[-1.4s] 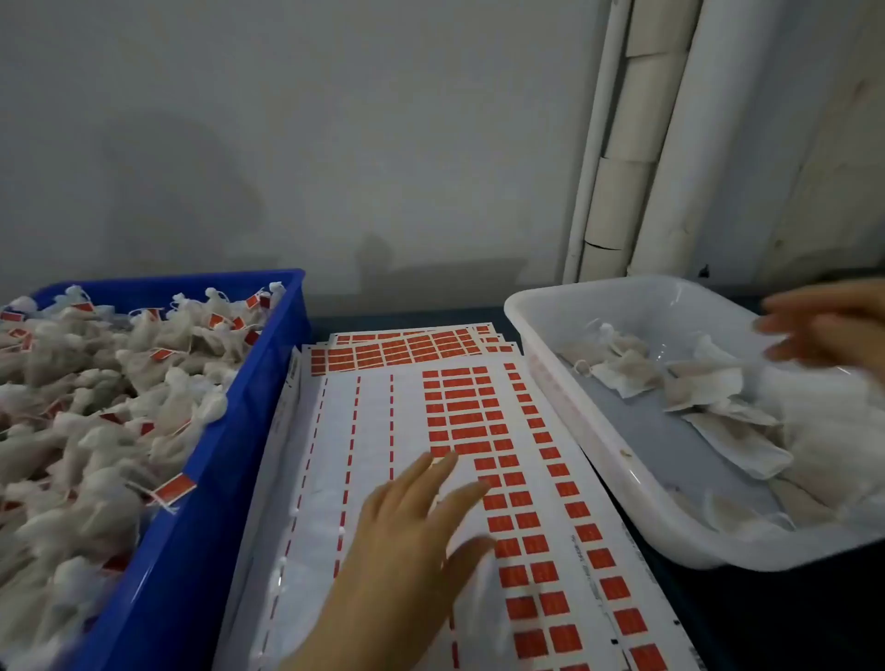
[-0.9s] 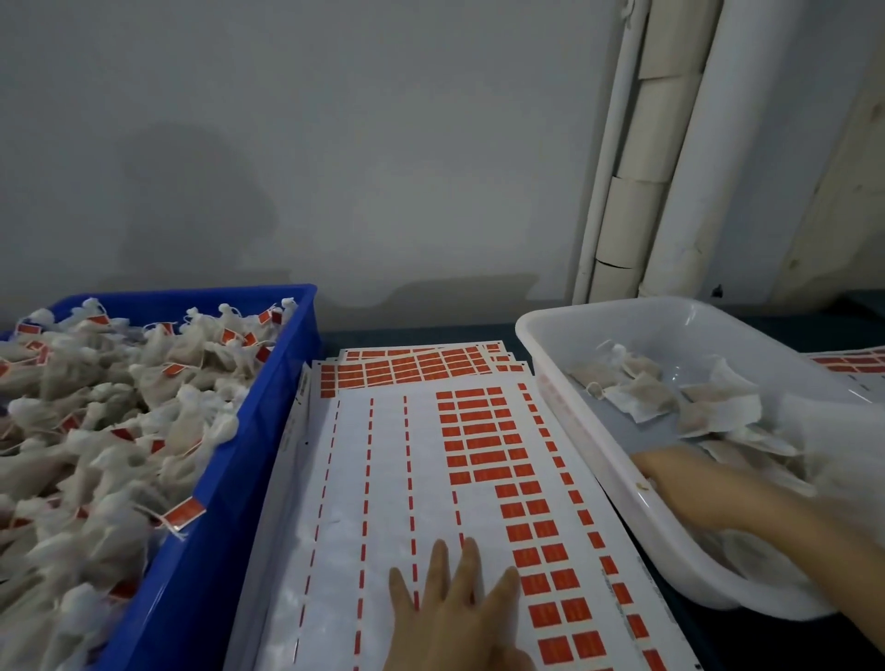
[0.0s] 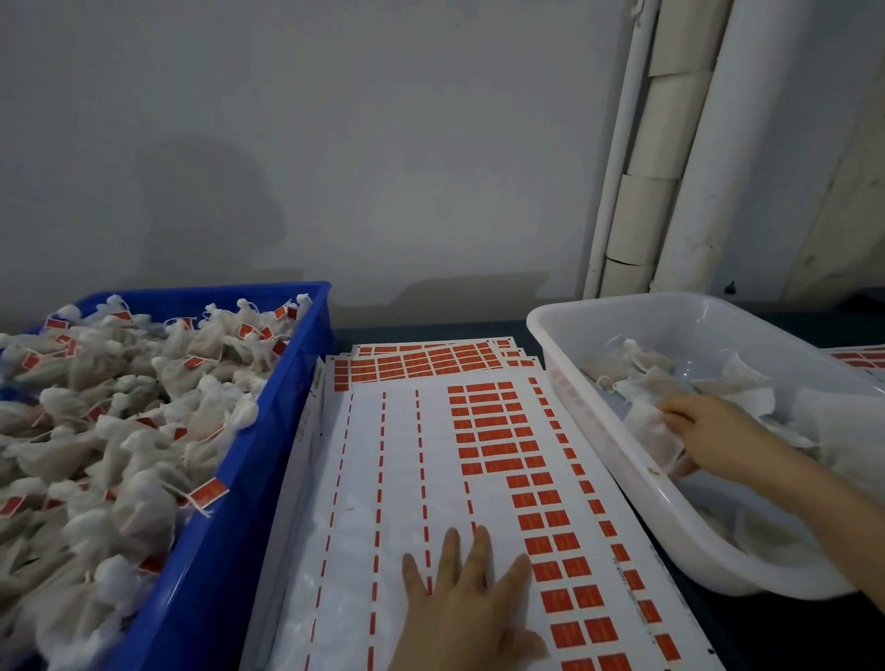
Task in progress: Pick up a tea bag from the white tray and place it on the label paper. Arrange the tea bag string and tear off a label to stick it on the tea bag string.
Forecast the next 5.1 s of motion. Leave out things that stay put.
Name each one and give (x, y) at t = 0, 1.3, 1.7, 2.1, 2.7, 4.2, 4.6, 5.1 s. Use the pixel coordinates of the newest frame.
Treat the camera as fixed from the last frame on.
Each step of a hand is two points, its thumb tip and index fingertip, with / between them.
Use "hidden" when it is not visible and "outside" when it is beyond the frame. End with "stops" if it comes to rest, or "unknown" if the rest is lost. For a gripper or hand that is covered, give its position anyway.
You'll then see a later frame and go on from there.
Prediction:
white drawstring tea bag: (653, 432) (588, 354) (460, 450) (437, 446) (452, 456) (433, 456) (424, 460) (439, 475)
left hand: (549, 643)/(527, 546) (464, 408)/(472, 391) (479, 430)/(474, 407) (452, 424)/(443, 417) (456, 425)/(458, 414) (460, 443)/(460, 437) (449, 452)/(442, 450) (425, 438)/(442, 451)
right hand: (665, 415)/(659, 437) (590, 302)/(580, 317) (446, 399)/(430, 401) (459, 418)/(461, 416) (471, 423)/(469, 415) (498, 400)/(494, 412) (449, 443)/(452, 434) (445, 452)/(457, 447)

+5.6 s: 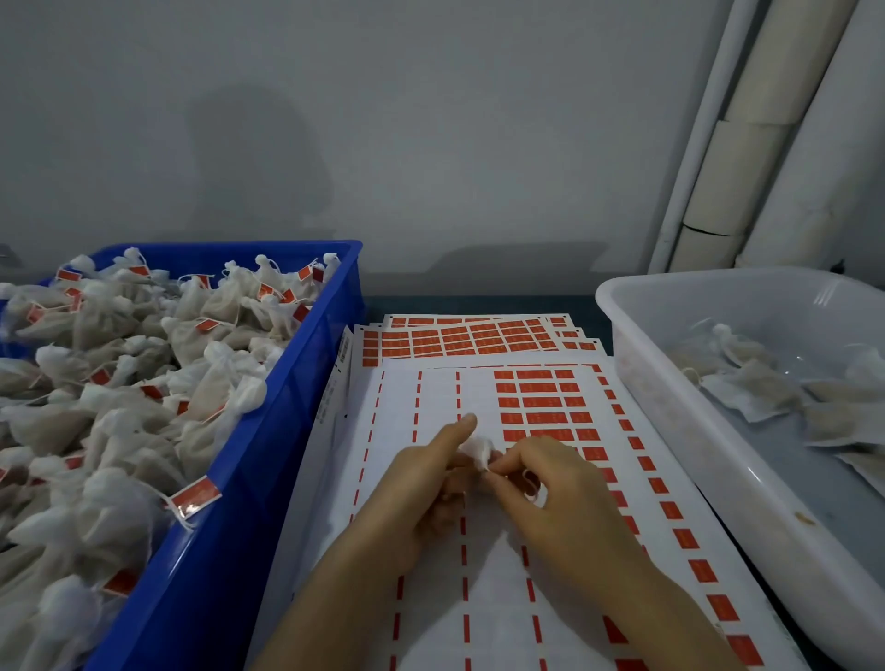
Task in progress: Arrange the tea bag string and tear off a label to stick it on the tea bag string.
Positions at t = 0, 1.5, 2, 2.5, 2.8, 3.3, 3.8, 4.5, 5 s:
white drawstring tea bag: (478, 463) (477, 465) (473, 468) (475, 457) (474, 466) (500, 495) (484, 506) (488, 517) (492, 513)
left hand: (477, 412)/(480, 482) (476, 435)/(466, 411) (469, 442)/(483, 471) (482, 423)/(494, 423) (470, 424)/(494, 426) (493, 446)/(512, 469) (485, 432)/(505, 441) (493, 446)/(508, 442) (496, 414)/(520, 433)
right hand: (477, 475)/(482, 477) (482, 478)/(491, 474) (482, 491)/(491, 469) (470, 457)/(479, 471) (485, 451)/(490, 452) (495, 452)/(506, 445) (506, 435)/(499, 430) (501, 441)/(497, 426) (526, 428)/(500, 436)

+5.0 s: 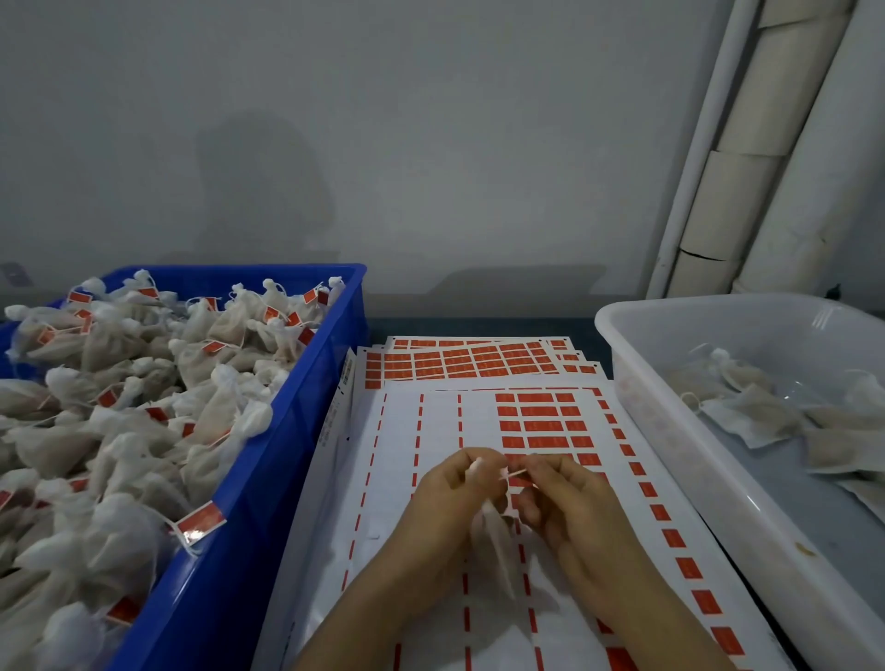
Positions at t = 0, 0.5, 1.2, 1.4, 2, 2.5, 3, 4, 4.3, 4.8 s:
white drawstring tea bag: (494, 540) (505, 538) (493, 544) (488, 543) (491, 564) (473, 564) (470, 562) (477, 555) stops
red sticker label: hidden (530, 500) (530, 500) (530, 500) (530, 500) (530, 500) (512, 496) (547, 476) (549, 412) (513, 452)
left hand: (498, 439)/(521, 459) (507, 465)/(500, 474) (509, 470)/(519, 480) (501, 467)/(512, 469) (503, 463)/(511, 480) (478, 457)/(483, 475) (471, 456)/(476, 474) (473, 448)/(481, 449) (482, 446)/(486, 447) (489, 450)/(500, 452)
right hand: (527, 454)/(502, 462) (556, 439)/(541, 433) (565, 431)/(555, 432) (512, 466)/(512, 452) (514, 466)/(523, 468) (497, 501)/(517, 459) (500, 503)/(504, 476) (548, 460)/(550, 455) (556, 442)/(558, 433) (530, 461)/(524, 436)

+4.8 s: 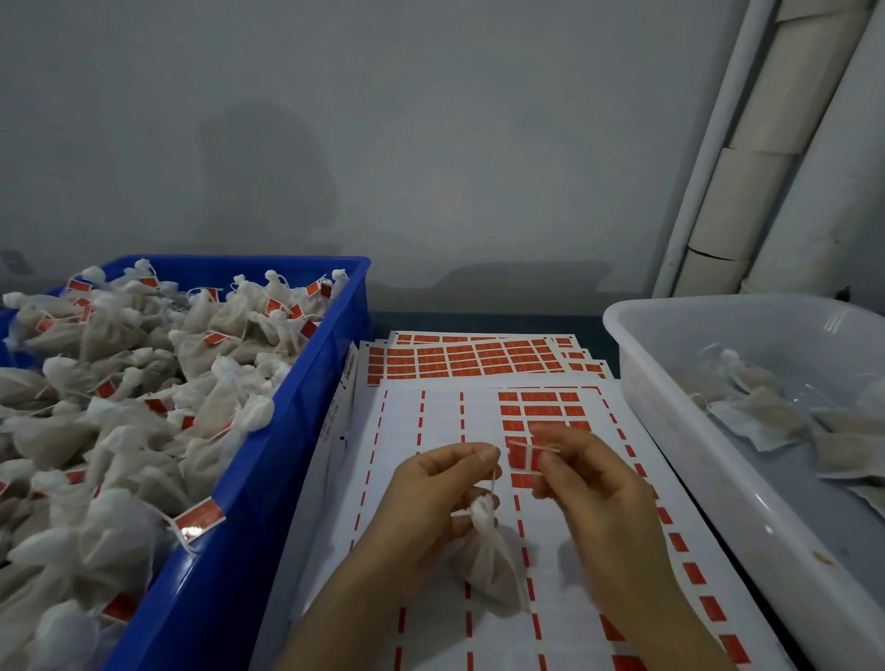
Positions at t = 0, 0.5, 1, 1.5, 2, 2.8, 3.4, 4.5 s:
red sticker label: (530, 455) (512, 472) (520, 471) (525, 463) (520, 469) (525, 463) (519, 449) (521, 449)
left hand: (495, 449)/(506, 451) (503, 460)/(523, 459) (505, 461)/(525, 462) (526, 470)/(532, 457) (521, 473)/(521, 450) (512, 463)/(507, 461) (509, 453)/(512, 440) (501, 448)/(513, 447)
right hand: (539, 462)/(532, 436) (518, 472)/(517, 437) (523, 471)/(520, 441) (531, 465)/(529, 440) (532, 466)/(524, 450) (538, 457)/(526, 458) (520, 462)/(530, 432) (525, 465)/(544, 438)

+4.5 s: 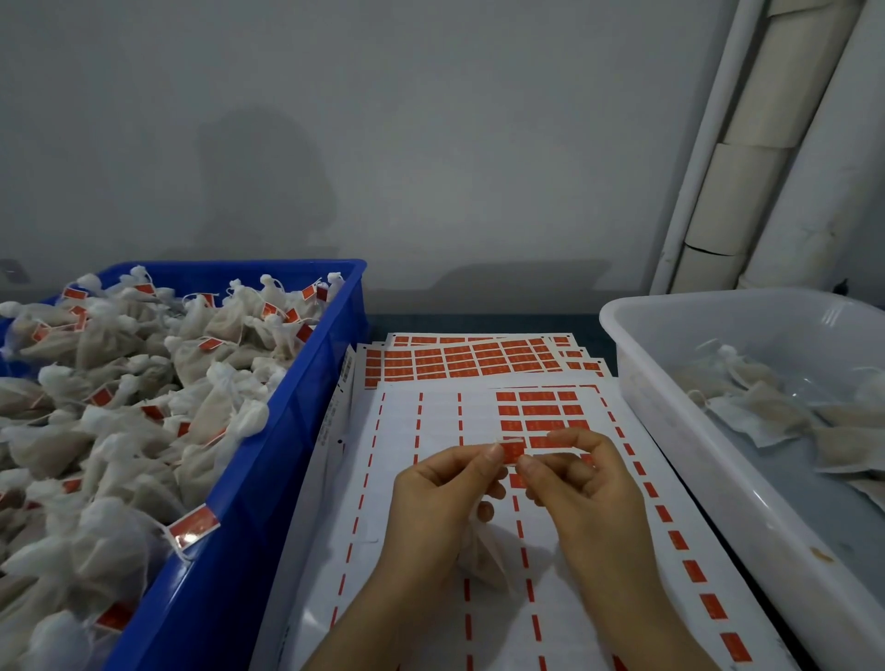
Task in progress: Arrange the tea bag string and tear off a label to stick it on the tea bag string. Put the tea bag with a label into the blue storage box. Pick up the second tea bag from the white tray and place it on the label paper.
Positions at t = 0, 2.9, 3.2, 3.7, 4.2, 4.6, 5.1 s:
white drawstring tea bag: hidden hidden hidden hidden hidden (762, 427) (631, 408)
white sheet of red labels: (509, 531) (509, 531) (522, 568) (522, 564) (521, 563) (515, 582) (509, 586)

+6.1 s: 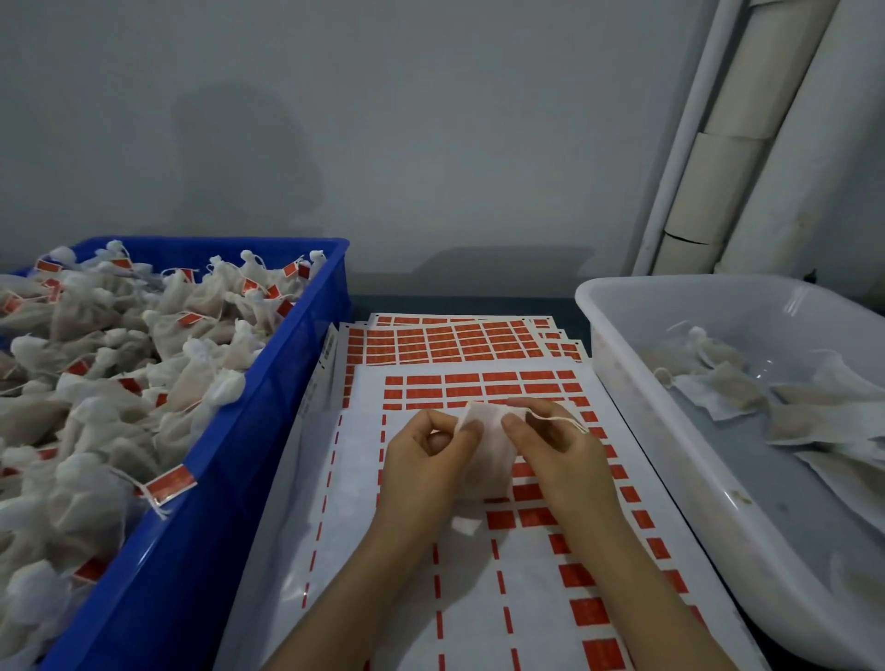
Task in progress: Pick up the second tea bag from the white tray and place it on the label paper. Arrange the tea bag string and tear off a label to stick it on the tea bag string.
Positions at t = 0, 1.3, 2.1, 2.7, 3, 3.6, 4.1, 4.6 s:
white drawstring tea bag: (485, 451) (460, 456) (463, 463) (464, 464) (466, 466) (471, 450) (462, 447) (446, 450)
left hand: (475, 412)/(467, 424) (482, 420)/(476, 427) (489, 426)/(487, 428) (481, 423)/(484, 420) (483, 429)/(486, 432) (478, 458)/(486, 454) (446, 412)/(480, 460) (460, 435)/(463, 448)
right hand: (504, 407)/(513, 405) (492, 431)/(493, 427) (526, 409)/(525, 408) (486, 438)/(493, 428) (495, 430)/(502, 431) (488, 451)/(486, 423) (477, 462)/(472, 435) (466, 473)/(457, 450)

